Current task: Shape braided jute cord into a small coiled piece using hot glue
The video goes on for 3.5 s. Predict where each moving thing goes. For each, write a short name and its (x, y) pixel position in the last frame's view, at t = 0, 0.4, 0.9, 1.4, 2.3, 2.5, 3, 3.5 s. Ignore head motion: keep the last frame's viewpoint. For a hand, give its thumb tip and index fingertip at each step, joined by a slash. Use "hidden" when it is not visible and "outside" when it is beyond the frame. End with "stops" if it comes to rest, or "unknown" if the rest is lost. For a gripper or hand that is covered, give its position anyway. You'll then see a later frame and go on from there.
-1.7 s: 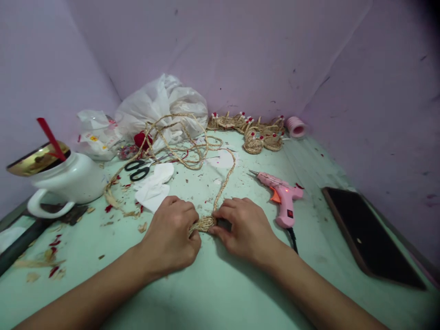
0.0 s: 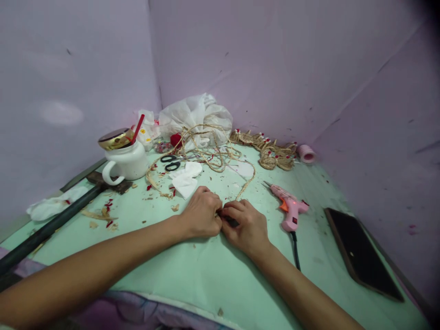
coiled braided jute piece: (219, 213) (226, 211) (210, 191) (216, 196) (232, 226) (228, 228) (228, 229) (223, 198)
left hand: (216, 218)/(218, 219) (217, 212)/(219, 213) (216, 189)/(216, 190) (215, 194)/(222, 197) (229, 221)/(229, 211) (227, 234)/(223, 227) (227, 236)/(224, 233) (217, 203)/(219, 196)
right hand: (223, 218)/(219, 217) (244, 201)/(241, 202) (253, 195)/(251, 197) (251, 196)/(248, 199) (256, 205)/(252, 204) (243, 227)/(238, 224) (237, 232)/(234, 225) (284, 202)/(298, 216)

